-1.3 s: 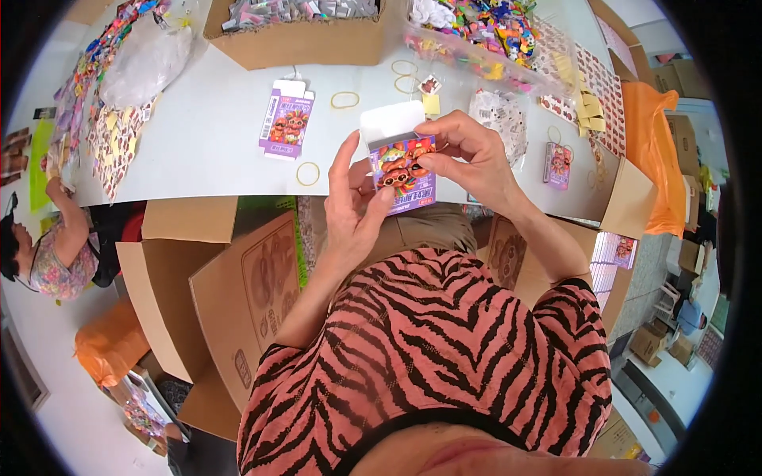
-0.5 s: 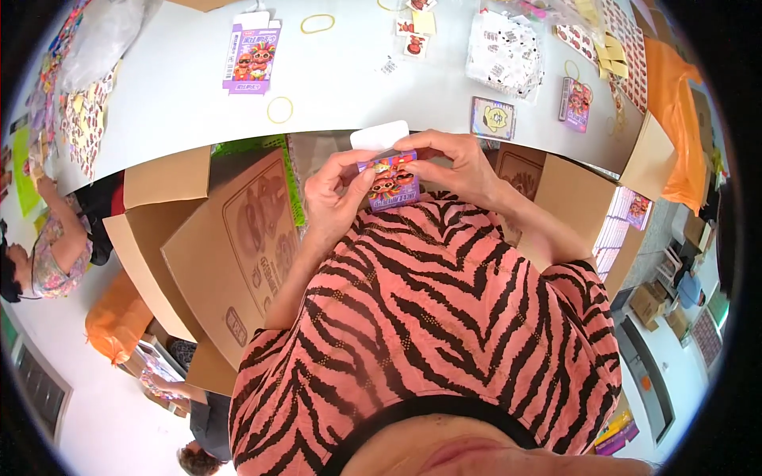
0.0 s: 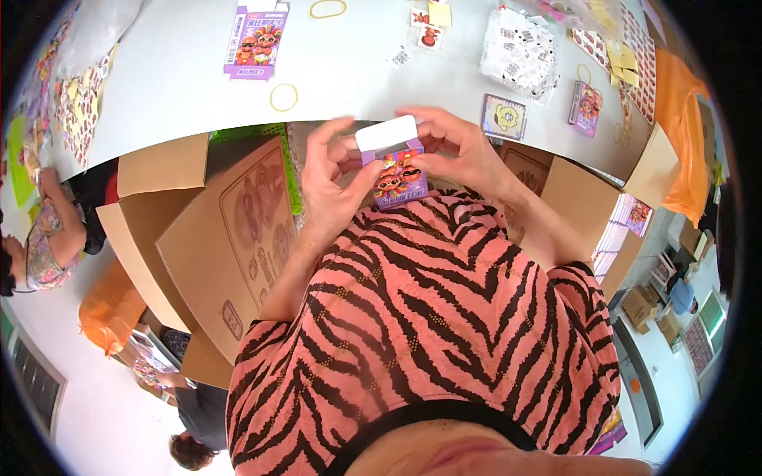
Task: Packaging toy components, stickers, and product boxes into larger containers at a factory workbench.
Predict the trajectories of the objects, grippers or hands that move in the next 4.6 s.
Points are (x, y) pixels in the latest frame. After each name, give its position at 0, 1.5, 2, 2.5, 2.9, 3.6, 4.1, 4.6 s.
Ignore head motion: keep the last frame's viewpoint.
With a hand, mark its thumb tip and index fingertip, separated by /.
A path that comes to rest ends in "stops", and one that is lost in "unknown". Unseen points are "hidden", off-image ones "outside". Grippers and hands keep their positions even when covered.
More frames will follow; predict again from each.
purple cartoon-printed product box: (395, 170) (397, 183) (397, 185) (401, 178) (590, 104) (580, 107) stops
purple cartoon-printed product box: (256, 40) (256, 40) (256, 40) (256, 40) (256, 40) (256, 40) (269, 47) (324, 54)
left hand: (374, 161)/(374, 143) (377, 168)/(381, 154) (379, 183)/(384, 163) (381, 175)/(386, 154) (313, 112)/(307, 83) (282, 60)/(230, 36) (274, 50)/(234, 40) (315, 51)/(306, 36)
right hand: (414, 161)/(401, 125) (423, 168)/(406, 155) (417, 184)/(402, 159) (418, 181)/(408, 151) (603, 101)/(606, 79) (592, 106)/(598, 89) (492, 80)/(482, 61) (375, 12)/(362, 1)

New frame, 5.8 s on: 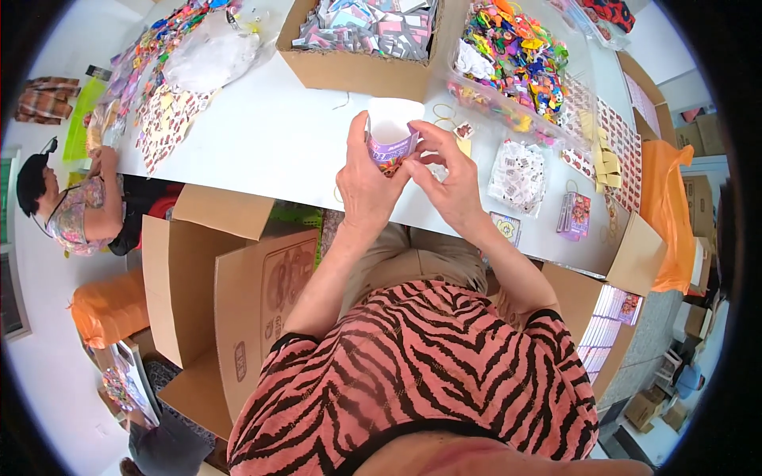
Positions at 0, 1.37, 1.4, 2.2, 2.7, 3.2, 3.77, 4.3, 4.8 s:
purple cartoon-printed product box: (392, 144) (424, 212) (425, 217) (423, 253) (425, 257) (430, 259) (430, 263) stops
left hand: (412, 160)/(363, 117) (407, 196)/(399, 182) (407, 201)/(399, 187) (408, 244)/(398, 219) (413, 246)/(413, 230) (412, 238)/(415, 234) (420, 246)/(421, 241) (415, 248)/(417, 238) (409, 256)/(411, 245)
right hand: (406, 164)/(411, 129) (443, 192)/(443, 183) (444, 196)/(444, 188) (435, 243)/(429, 212) (442, 244)/(433, 234) (444, 247)/(436, 239) (445, 252)/(443, 247) (443, 247)/(437, 241) (443, 261)/(431, 246)

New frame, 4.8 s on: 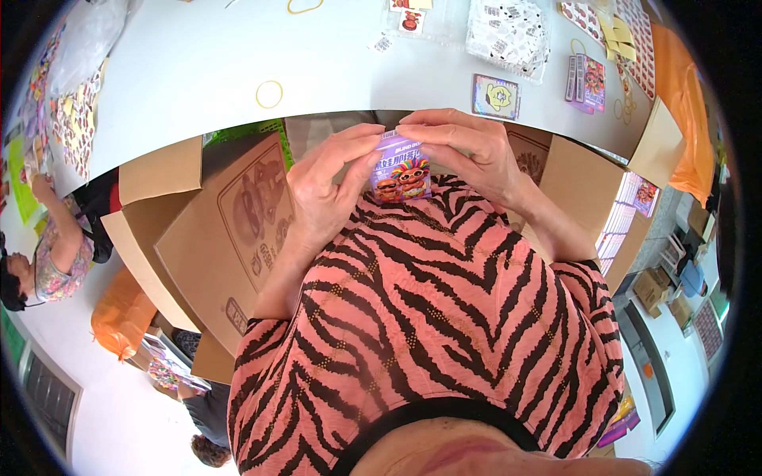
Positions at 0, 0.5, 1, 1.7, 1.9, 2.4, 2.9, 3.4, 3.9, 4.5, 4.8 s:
purple cartoon-printed product box: (399, 167) (398, 164) (404, 154) (373, 108) (375, 108) (339, 68) (318, 22) (320, 32) (324, 39) (326, 31) (326, 18)
left hand: (376, 153)/(375, 139) (383, 155)/(378, 136) (384, 137)/(411, 94) (399, 119)/(392, 94) (402, 119)/(398, 98) (367, 74)/(358, 53) (338, 22)/(330, 15) (341, 31)/(333, 20) (345, 37)/(334, 25) (344, 31)/(335, 22) (344, 22)/(335, 12)
right hand: (425, 150)/(403, 134) (422, 148)/(406, 124) (411, 93)/(394, 89) (410, 106)/(400, 63) (395, 103)/(391, 66) (387, 58)/(371, 28) outside outside unknown

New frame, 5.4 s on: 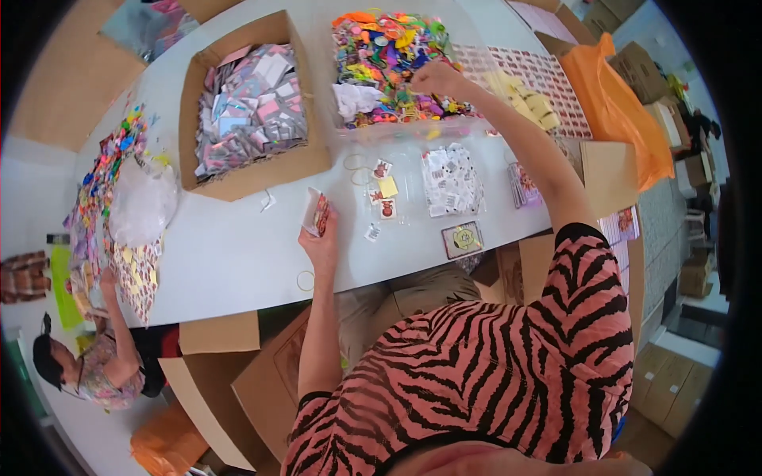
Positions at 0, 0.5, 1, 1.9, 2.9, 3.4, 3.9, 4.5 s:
purple cartoon-printed product box: (317, 213) (314, 217) (341, 227) (322, 231) (317, 232) (308, 232) (324, 225) (331, 234)
small yellow trinket: hidden (404, 66) (334, 213) hidden hidden hidden hidden hidden
blue and silver flat packet: (232, 126) (232, 126) (232, 126) (232, 126) (232, 126) (230, 92) (259, 237) hidden
left hand: (332, 212)/(324, 205) (328, 215)/(318, 207) (361, 227)/(350, 213) (341, 231)/(331, 221) (335, 236)/(327, 226) (328, 235)/(319, 225) (341, 231)/(330, 216) (352, 233)/(340, 222)
right hand: (407, 83)/(412, 88) (408, 69)/(409, 73) (348, 211)/(351, 209) (428, 118)/(430, 114) (249, 98)/(251, 95) (256, 73)/(258, 69) (305, 176)/(287, 180) (330, 229)/(307, 232)

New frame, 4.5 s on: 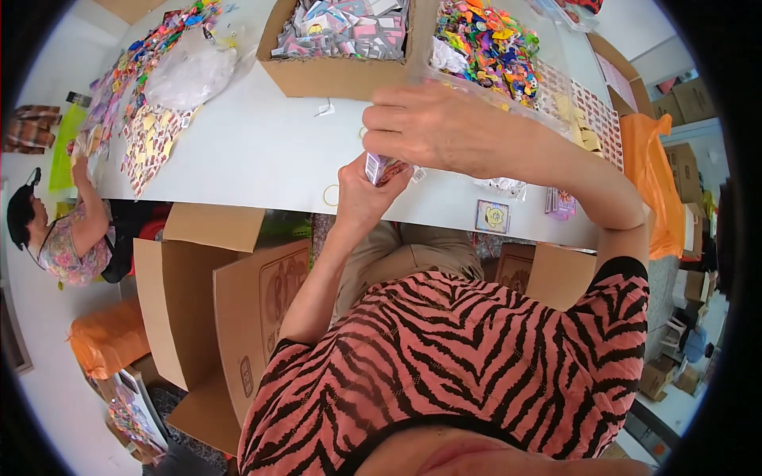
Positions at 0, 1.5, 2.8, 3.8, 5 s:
purple cartoon-printed product box: (383, 168) (378, 158) (414, 159) (398, 156) (410, 189)
blue and silver flat packet: hidden (382, 135) (416, 140) (392, 135) (414, 180)
left hand: (406, 174)/(397, 160) (406, 174)/(398, 152) (429, 176)/(425, 164) (419, 175)/(414, 159) (423, 187)/(417, 157)
right hand: (406, 150)/(383, 142) (492, 92)/(491, 79) (470, 77)/(469, 79) (418, 134)/(398, 117) (442, 181)/(439, 143)

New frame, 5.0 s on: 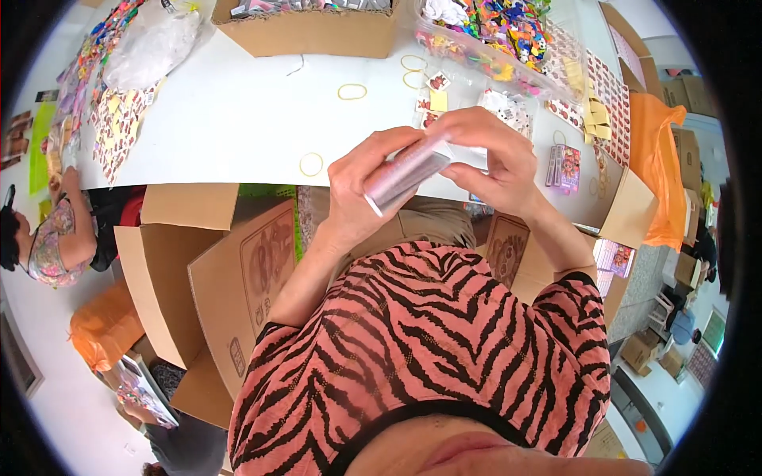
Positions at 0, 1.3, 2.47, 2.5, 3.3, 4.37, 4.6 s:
purple cartoon-printed product box: (405, 176) (380, 183) (381, 185) (380, 185) (401, 172) (398, 192) (401, 215)
blue and silver flat packet: (411, 177) (376, 171) (377, 173) (376, 174) (399, 164) (393, 170) hidden
left hand: (419, 168)/(414, 136) (403, 195)/(397, 178) (406, 194)/(403, 178) (407, 194)/(403, 178) (420, 190)/(415, 167) (419, 206)/(416, 182) (404, 223)/(394, 192)
right hand: (440, 168)/(442, 133) (504, 123)/(503, 112) (500, 114)/(498, 102) (499, 113)/(498, 102) (445, 166)/(436, 159) (421, 189)/(417, 156) (419, 203)/(411, 185)

